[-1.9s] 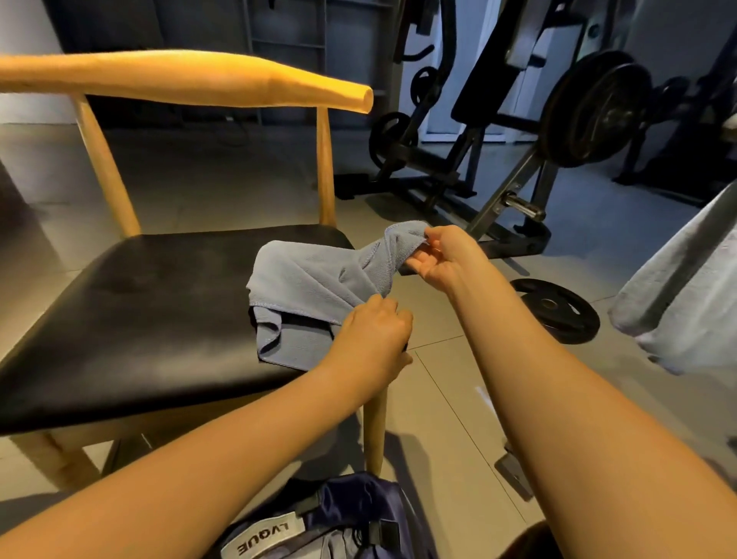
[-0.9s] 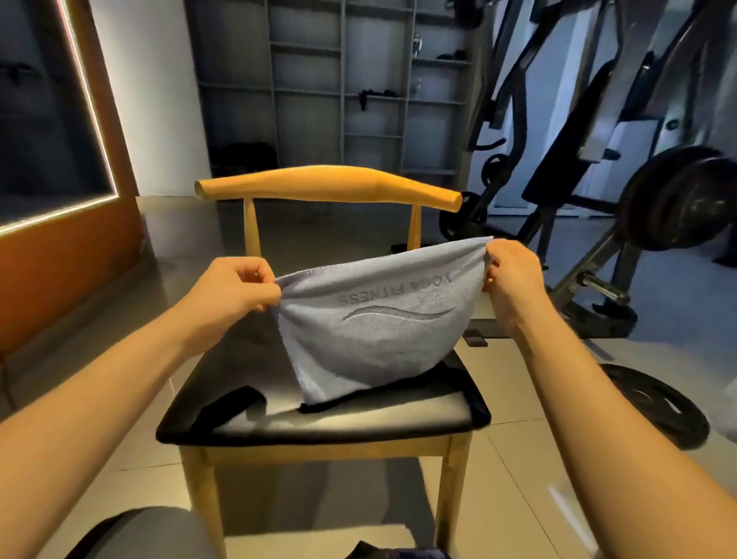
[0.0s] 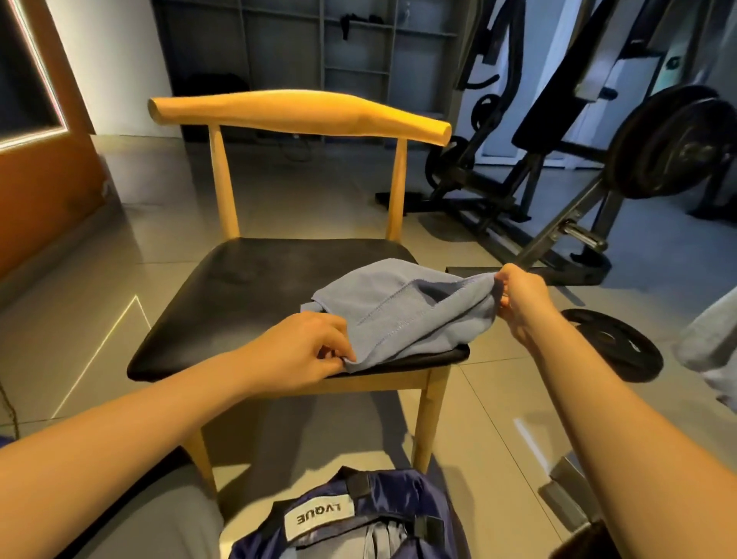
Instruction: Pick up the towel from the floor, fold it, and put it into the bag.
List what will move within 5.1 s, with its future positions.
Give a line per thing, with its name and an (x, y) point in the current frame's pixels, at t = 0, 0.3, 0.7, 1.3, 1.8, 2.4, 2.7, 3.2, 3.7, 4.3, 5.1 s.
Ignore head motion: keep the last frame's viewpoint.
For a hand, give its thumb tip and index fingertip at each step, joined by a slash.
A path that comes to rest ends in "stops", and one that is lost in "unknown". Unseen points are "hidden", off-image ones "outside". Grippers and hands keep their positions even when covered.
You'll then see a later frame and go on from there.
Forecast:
small blue-gray Yoga Fitness towel: (401, 311) (400, 314) (400, 315) (402, 314) (358, 327) (361, 330) (363, 331) (369, 328) (366, 321) (349, 321) (351, 306)
left hand: (344, 360)/(355, 366) (345, 343)/(340, 363) (341, 323)/(344, 331) (362, 323)/(361, 323) (347, 308)/(346, 313) (332, 419)/(344, 401) (348, 380)/(338, 390) (352, 342)/(363, 346) (337, 289)/(334, 308) (323, 277)/(331, 274) (272, 244)/(272, 233)
right hand: (494, 278)/(490, 278) (498, 283)/(494, 282) (498, 286)/(495, 284) (489, 272)/(470, 270) (354, 308)/(353, 299) (361, 295)/(378, 307) (368, 292)/(386, 305) (371, 287)/(380, 303) (369, 276)/(366, 287) (358, 277)/(345, 283) (427, 239)/(413, 251)

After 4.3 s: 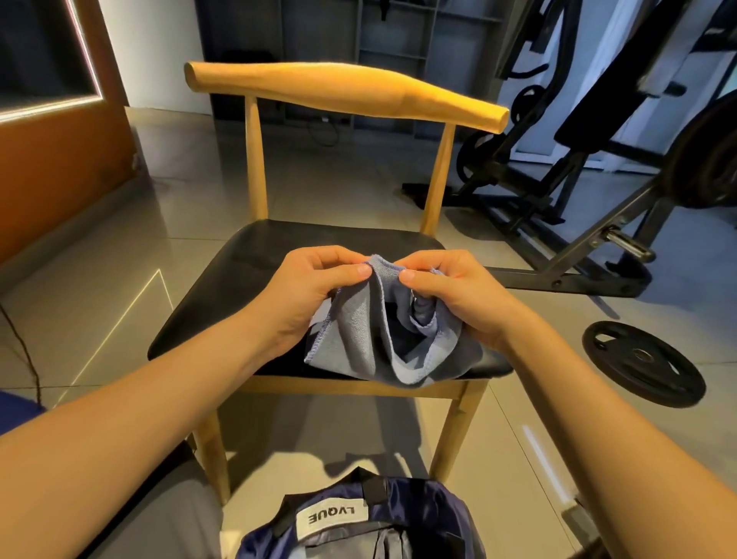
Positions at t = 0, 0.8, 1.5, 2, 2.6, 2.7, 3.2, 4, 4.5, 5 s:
small blue-gray Yoga Fitness towel: (389, 323) (393, 306) (391, 272) (385, 208) (379, 99) (371, 106) (360, 285) (365, 301) (366, 314) (365, 311)
left hand: (365, 271)/(374, 269) (310, 230)/(310, 218) (277, 192)/(279, 182) (230, 12)/outside outside (235, 22)/(237, 7) (243, 327)/(244, 326) (275, 239)/(278, 242) (283, 269)/(285, 273) (286, 259)/(287, 266)
right hand: (403, 274)/(388, 280) (485, 238)/(467, 250) (516, 233)/(506, 228) (556, 47)/(551, 36) (529, 50)/(530, 41) (523, 90)/(519, 85) (481, 342)/(467, 343) (471, 264)/(466, 268) (456, 287)/(455, 292) (452, 280)/(454, 287)

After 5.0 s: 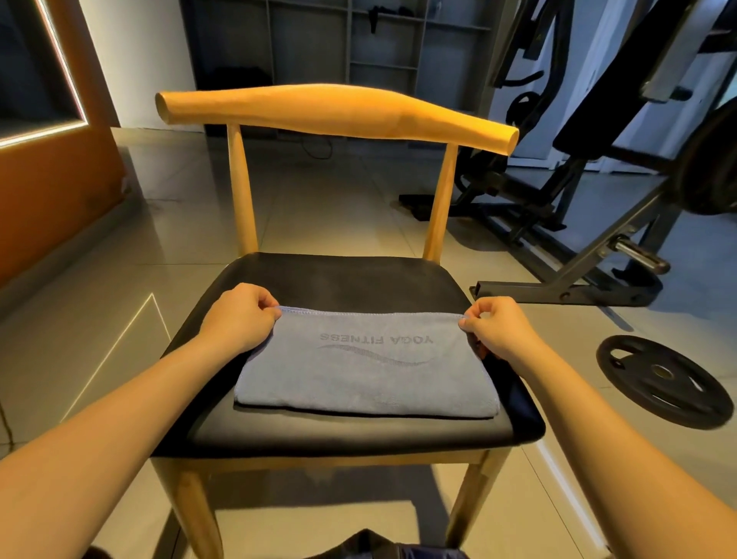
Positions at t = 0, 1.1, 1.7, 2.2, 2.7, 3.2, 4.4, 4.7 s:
small blue-gray Yoga Fitness towel: (368, 362) (361, 362) (357, 365) (377, 320) (353, 205) (355, 345) (356, 354) (355, 356)
left hand: (277, 304)/(278, 312) (309, 322)/(299, 302) (322, 303)/(316, 274) (302, 305)/(300, 311) (292, 116)/(303, 115) (300, 395)/(298, 390) (307, 385)/(305, 381) (311, 404)/(317, 388)
right hand: (464, 319)/(466, 328) (407, 373)/(419, 329) (343, 308)/(345, 261) (352, 219)/(361, 232) (423, 122)/(421, 121) (423, 397)/(415, 388) (404, 390)/(425, 391) (400, 422)/(405, 411)

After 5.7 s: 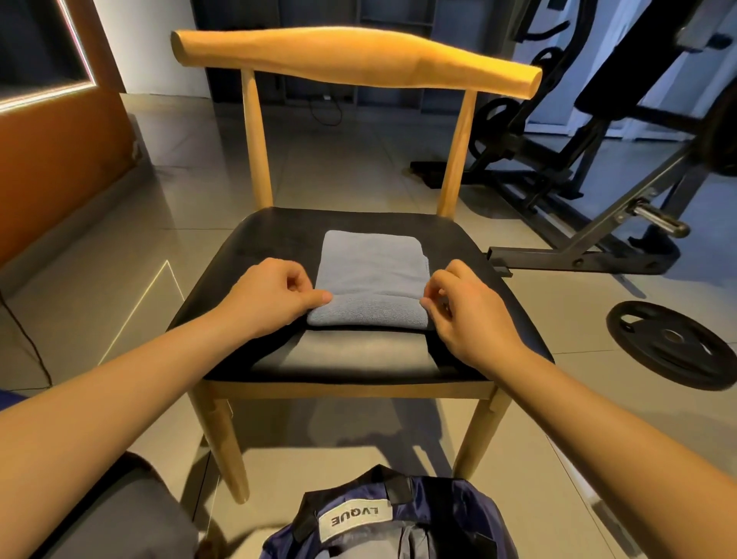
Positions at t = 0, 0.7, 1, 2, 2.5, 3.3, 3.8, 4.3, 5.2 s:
small blue-gray Yoga Fitness towel: (372, 282) (371, 283) (370, 280) (368, 281) (374, 288) (375, 289) (374, 285) (376, 278) (430, 356)
left hand: (330, 291)/(309, 303) (326, 286)/(331, 289) (328, 277)/(327, 278) (336, 269)/(332, 275) (328, 276)/(337, 270) (331, 269)/(342, 260) (355, 290)/(357, 264) (346, 266)/(349, 248) (411, 376)/(427, 314)
right hand: (419, 297)/(428, 299) (421, 295)/(419, 295) (417, 293)/(418, 294) (405, 294)/(411, 291) (414, 286)/(416, 284) (419, 284)/(420, 278) (401, 307)/(407, 274) (427, 300)/(411, 265) (448, 394)/(438, 328)

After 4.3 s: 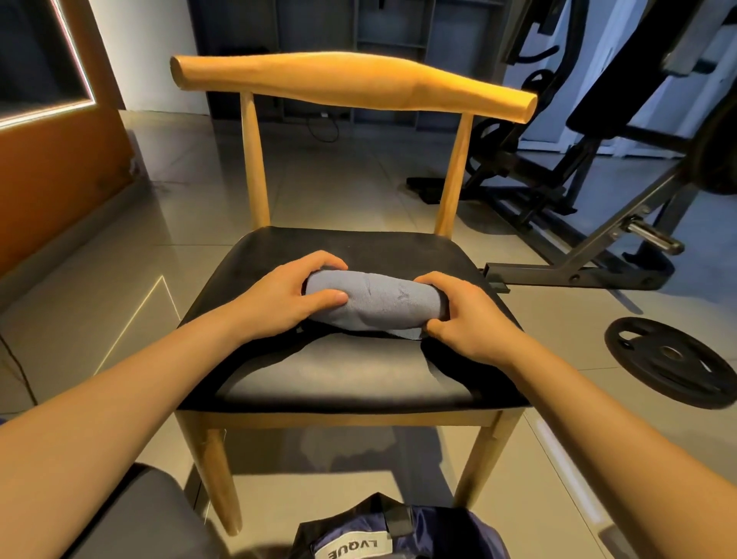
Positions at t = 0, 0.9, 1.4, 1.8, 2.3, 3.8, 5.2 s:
small blue-gray Yoga Fitness towel: (375, 302) (437, 402) (506, 504) (443, 546) outside outside outside
left hand: (344, 290)/(348, 272) (414, 412)/(430, 346) (432, 473)/(472, 383) (427, 491)/(432, 460) outside/(424, 530) (360, 509)/(351, 511) (361, 512)/(353, 512)
right hand: (427, 323)/(411, 288) (452, 431)/(441, 359) outside/(495, 467) outside/(445, 441) outside outside outside

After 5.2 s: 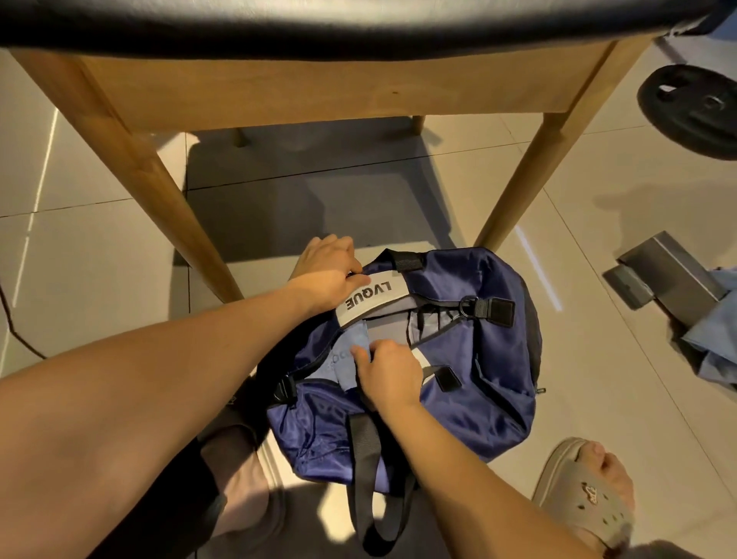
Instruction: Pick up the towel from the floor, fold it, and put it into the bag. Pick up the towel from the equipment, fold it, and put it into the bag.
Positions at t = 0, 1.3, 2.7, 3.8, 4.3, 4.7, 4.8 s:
small blue-gray Yoga Fitness towel: (352, 355) (365, 363) (353, 352) (353, 352) hidden hidden hidden
left hand: (371, 272)/(361, 276) (375, 386)/(369, 334) (346, 372)/(366, 324) outside unknown
right hand: (357, 342)/(371, 364) (384, 393)/(384, 367) (380, 393)/(383, 381) outside unknown

